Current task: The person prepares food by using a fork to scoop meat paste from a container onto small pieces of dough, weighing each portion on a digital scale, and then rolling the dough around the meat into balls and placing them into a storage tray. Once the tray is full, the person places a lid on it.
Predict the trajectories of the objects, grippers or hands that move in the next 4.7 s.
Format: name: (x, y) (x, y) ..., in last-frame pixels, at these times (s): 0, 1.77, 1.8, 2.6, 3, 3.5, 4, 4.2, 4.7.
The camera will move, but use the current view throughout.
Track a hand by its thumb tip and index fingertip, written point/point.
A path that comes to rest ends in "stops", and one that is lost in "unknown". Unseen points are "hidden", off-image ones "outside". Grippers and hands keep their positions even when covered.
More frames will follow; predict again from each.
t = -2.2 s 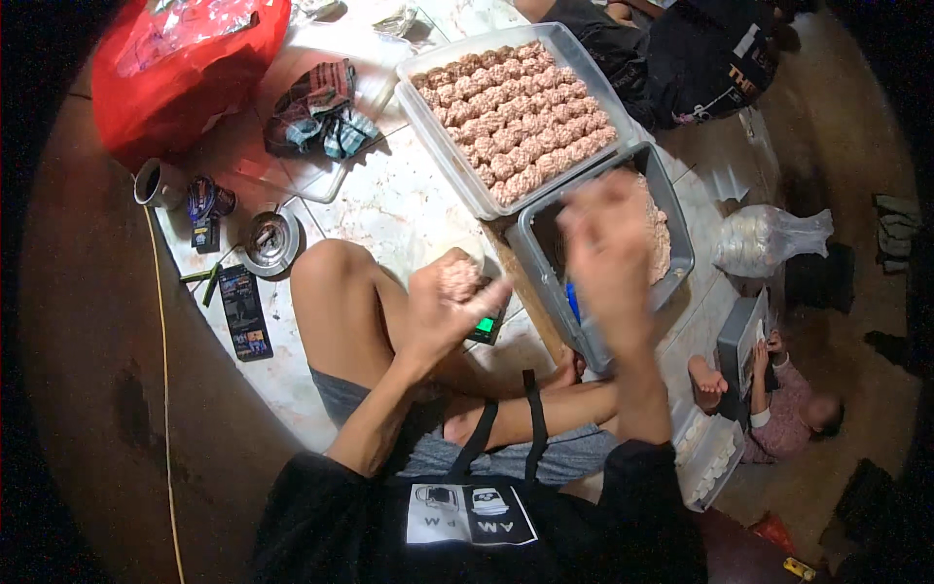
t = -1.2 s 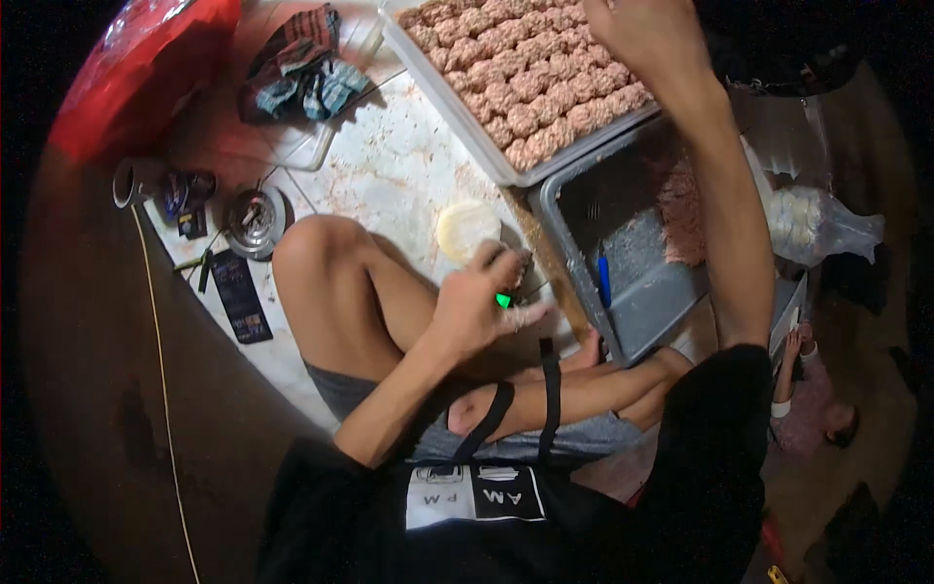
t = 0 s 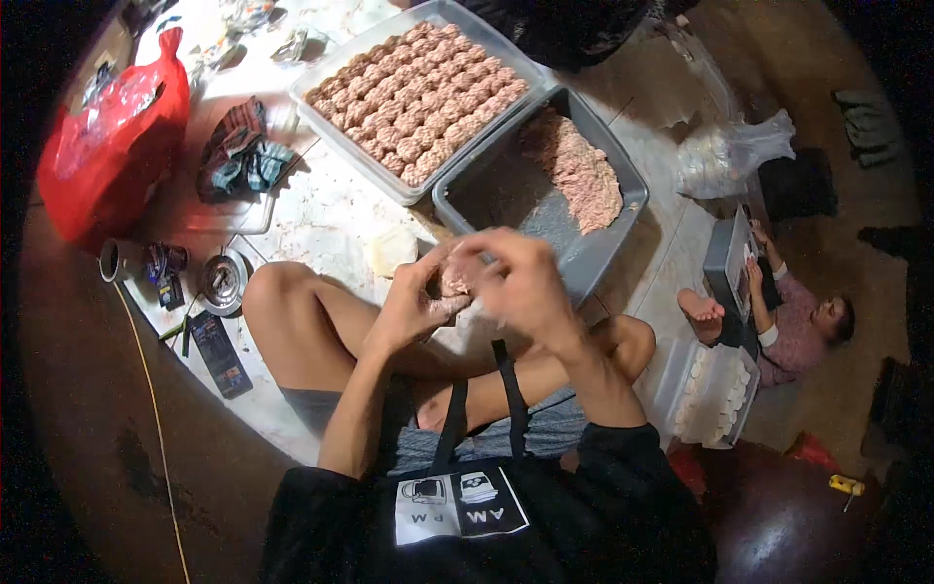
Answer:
blue-handled fork: hidden (536, 321) (520, 319) (609, 282) (536, 234) (531, 228) stops
meat dumpling: (454, 280) (433, 286) (436, 283) (426, 284) (424, 263) (428, 174) (433, 102) (421, 87) (448, 87)
left hand: (463, 300)/(461, 248) (457, 288)/(443, 274) (457, 284)/(442, 272) (469, 301)/(449, 282) (460, 266)/(443, 261) (429, 285)/(384, 211) (340, 262)/(375, 242) (339, 258)/(384, 249) (351, 257)/(389, 253)
right hand: (466, 262)/(474, 243) (513, 309)/(511, 302) (510, 313)/(507, 307) (569, 283)/(569, 286) (547, 234)/(550, 243) (450, 275)/(440, 220) (446, 77)/(456, 78) (422, 61)/(432, 47) (456, 98)/(453, 83)

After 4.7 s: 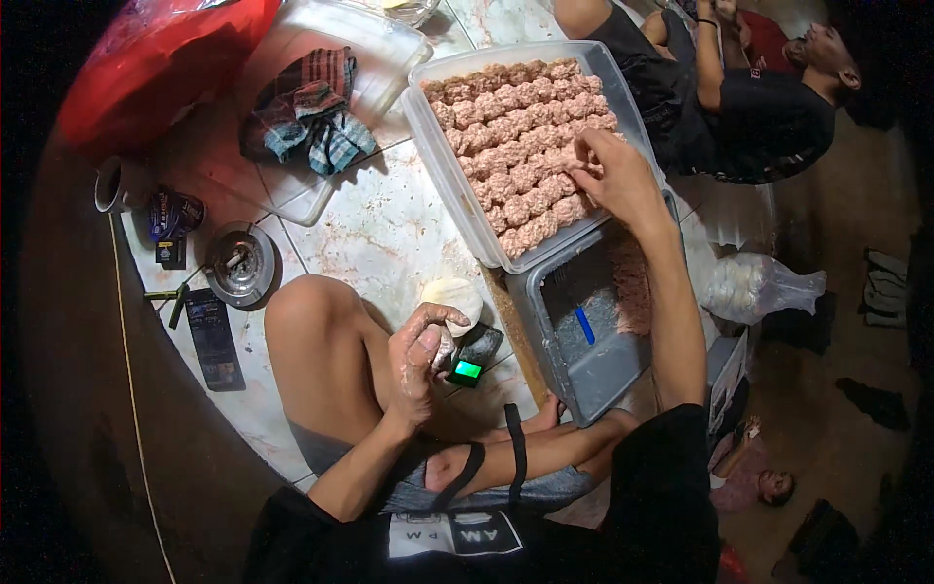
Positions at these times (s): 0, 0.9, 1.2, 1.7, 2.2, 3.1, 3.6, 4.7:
clear plastic lid: (318, 109) (318, 109) (318, 109) (318, 109) (318, 109) outside (556, 139) (570, 142)
plaid cloth: (306, 114) (306, 114) (306, 114) (306, 114) (307, 114) (265, 91) stops
meat dumpling: (578, 155) (605, 96) (595, 63) hidden hidden hidden hidden hidden
left hand: (430, 329)/(460, 321) (432, 337)/(461, 330) (428, 338)/(458, 331) (438, 335)/(462, 334) (419, 301)/(442, 316) (425, 294)/(445, 313) (462, 144)/(422, 162) (300, 161)/(336, 152)
right hand: (578, 169)/(581, 150) (608, 94)/(609, 78) (596, 69)/(591, 52) (593, 64)/(581, 47) (349, 98)/(364, 106) outside (613, 183)/(617, 162) (272, 92)/(307, 41)

